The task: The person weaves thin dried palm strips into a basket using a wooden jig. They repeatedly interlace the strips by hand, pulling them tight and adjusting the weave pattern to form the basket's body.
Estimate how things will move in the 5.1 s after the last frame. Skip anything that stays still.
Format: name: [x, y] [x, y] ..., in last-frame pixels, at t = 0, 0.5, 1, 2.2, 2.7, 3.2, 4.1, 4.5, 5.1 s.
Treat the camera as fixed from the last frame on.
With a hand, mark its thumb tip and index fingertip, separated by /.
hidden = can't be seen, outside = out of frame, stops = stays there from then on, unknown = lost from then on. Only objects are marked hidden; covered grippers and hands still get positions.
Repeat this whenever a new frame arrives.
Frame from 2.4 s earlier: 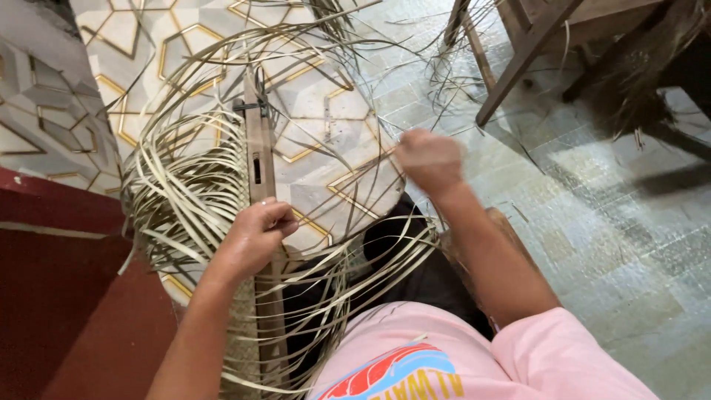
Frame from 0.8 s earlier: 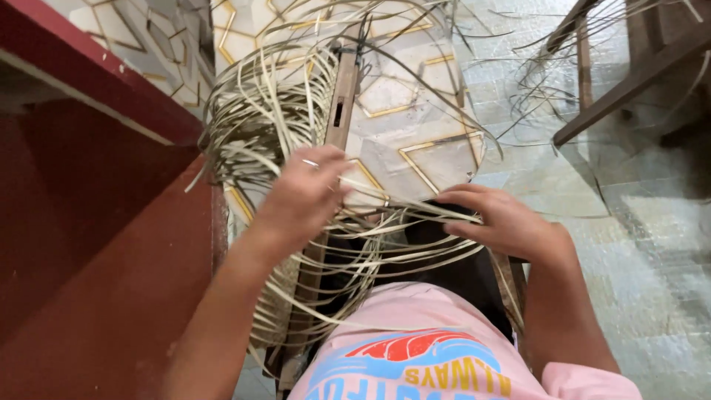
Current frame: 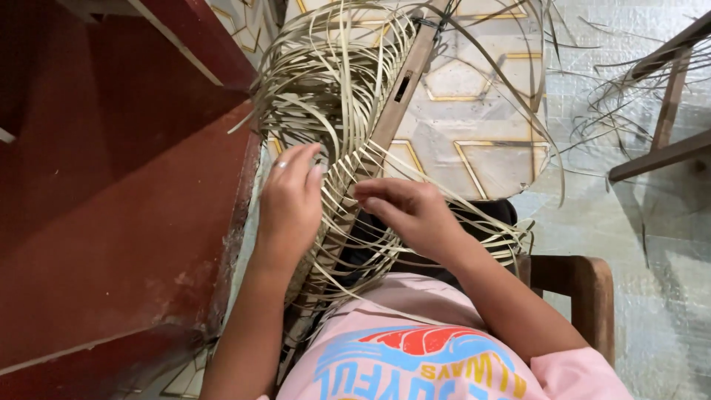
woven palm strip piece with long loose ends: [339, 167] [332, 166] [329, 162] [327, 178] [326, 177] [328, 181] [290, 194] [281, 207] [263, 223]
long slotted wooden jig: [361, 178] [360, 178] [358, 179] [341, 210] [345, 198] [345, 198] [345, 198] [341, 201] [314, 218]
left hand: [318, 167]/[323, 150] [320, 172]/[329, 173] [306, 184]/[305, 191] [320, 161]/[319, 167] [320, 215]/[333, 206] [379, 273]/[401, 270] [362, 322]/[377, 263] [150, 303]/[151, 303] [133, 355]/[127, 345]
right hand: [368, 202]/[356, 186] [368, 139]/[361, 117] [352, 151]/[353, 142] [336, 276]/[352, 258] [351, 308]/[356, 270] [367, 309]/[354, 284] [423, 278]/[416, 279] [453, 151]/[482, 90] [331, 318]/[311, 311]

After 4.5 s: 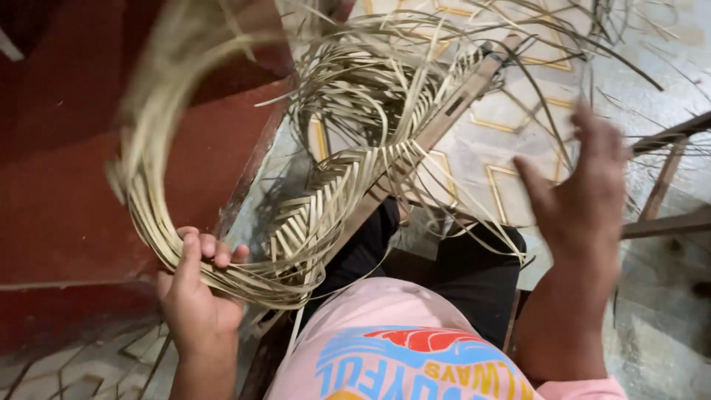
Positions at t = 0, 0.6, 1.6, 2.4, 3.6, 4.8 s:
woven palm strip piece with long loose ends: [339, 178] [334, 184] [350, 176] [356, 171] [358, 163] [401, 142]
long slotted wooden jig: [383, 189] [374, 193] [400, 172] [400, 172] [385, 184] [409, 172]
left hand: [198, 238]/[198, 237] [186, 279]/[183, 268] [317, 264]/[319, 258] [272, 254]/[272, 249] [134, 270]/[116, 258] [398, 147]/[380, 130]
right hand: [517, 162]/[567, 111] [350, 297]/[330, 287] [393, 253]/[385, 255] [416, 253]/[415, 239] [474, 227]/[470, 191] [486, 206]/[486, 192]

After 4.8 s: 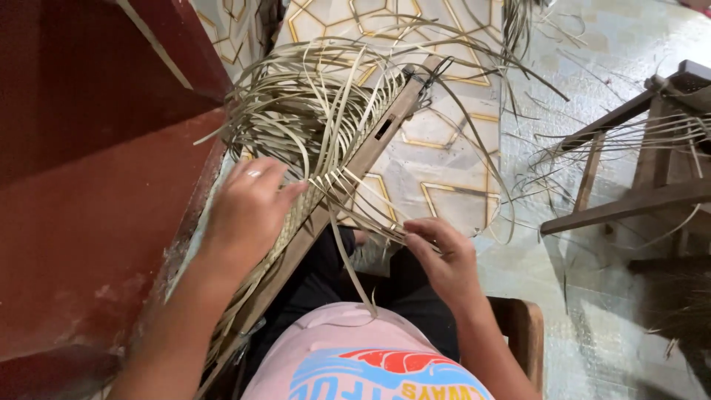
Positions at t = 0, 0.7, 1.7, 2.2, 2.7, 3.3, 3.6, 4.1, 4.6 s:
woven palm strip piece with long loose ends: [311, 183] [305, 190] [296, 175] [296, 185] [293, 195] [297, 182] [287, 189] [288, 190] [297, 182]
long slotted wooden jig: [322, 213] [320, 220] [323, 203] [322, 205] [313, 206] [320, 193] [309, 203] [305, 206] [312, 196]
left hand: [305, 191]/[288, 174] [322, 193]/[300, 187] [340, 157]/[350, 147] [337, 146]/[343, 145] unknown
right hand: [406, 237]/[405, 222] [403, 243]/[400, 190] [340, 180]/[341, 182] [340, 177]/[335, 178] [331, 177]/[331, 184] [335, 154]/[338, 146] [326, 177]/[324, 172] [321, 177]/[326, 181] [332, 153]/[328, 146]

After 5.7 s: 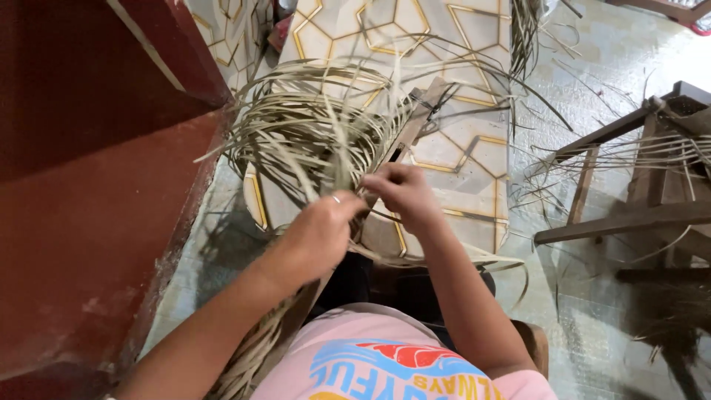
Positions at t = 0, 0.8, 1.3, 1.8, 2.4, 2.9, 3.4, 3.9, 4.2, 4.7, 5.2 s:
woven palm strip piece with long loose ends: [317, 200] [311, 217] [318, 201] [313, 215] [314, 219] [319, 216] [314, 213] [321, 208] [326, 214] [329, 214] [332, 211]
left hand: [338, 221]/[365, 206] [167, 273]/[207, 242] [354, 199]/[346, 210] [313, 220]/[300, 221] [313, 219]/[309, 228] [314, 222]/[313, 233] [323, 232]/[318, 239] [328, 236]/[320, 242] [331, 227]/[326, 238] [329, 229]/[333, 225] [334, 223]/[329, 226]
right hand: [364, 180]/[373, 190] [361, 198]/[360, 192] [345, 187]/[347, 167] [367, 225]/[373, 206] [350, 212]/[347, 203] [353, 206]/[352, 205] [323, 203]/[331, 204] [338, 208]/[343, 209] [361, 261]/[358, 256] [337, 242]/[347, 248] [342, 255]/[350, 244]

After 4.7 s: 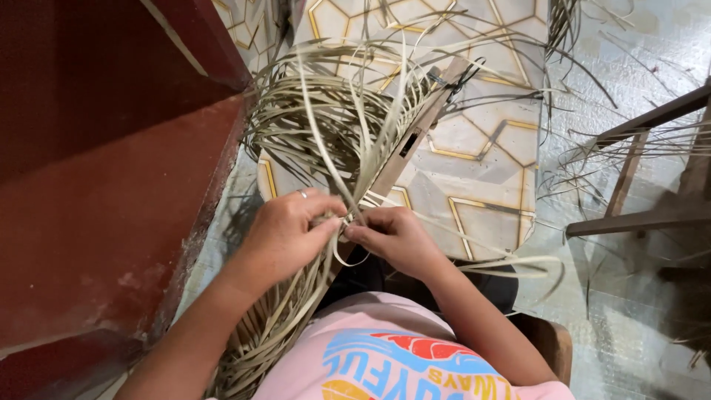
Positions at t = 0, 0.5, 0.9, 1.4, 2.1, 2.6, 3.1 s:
woven palm strip piece with long loose ends: [336, 206] [339, 202] [337, 199] [336, 189] [335, 188] [346, 195] [347, 186]
left hand: [334, 222]/[339, 217] [341, 214]/[336, 218] [342, 222]/[340, 223] [345, 215]/[343, 198] [348, 208]/[350, 208] [352, 206]/[340, 212] [345, 208]/[346, 211]
right hand: [345, 234]/[354, 241] [350, 247]/[359, 237] [377, 198]/[376, 195] [350, 199]/[347, 190] [372, 258]/[377, 254] [356, 225]/[359, 221] [378, 195]/[382, 185]

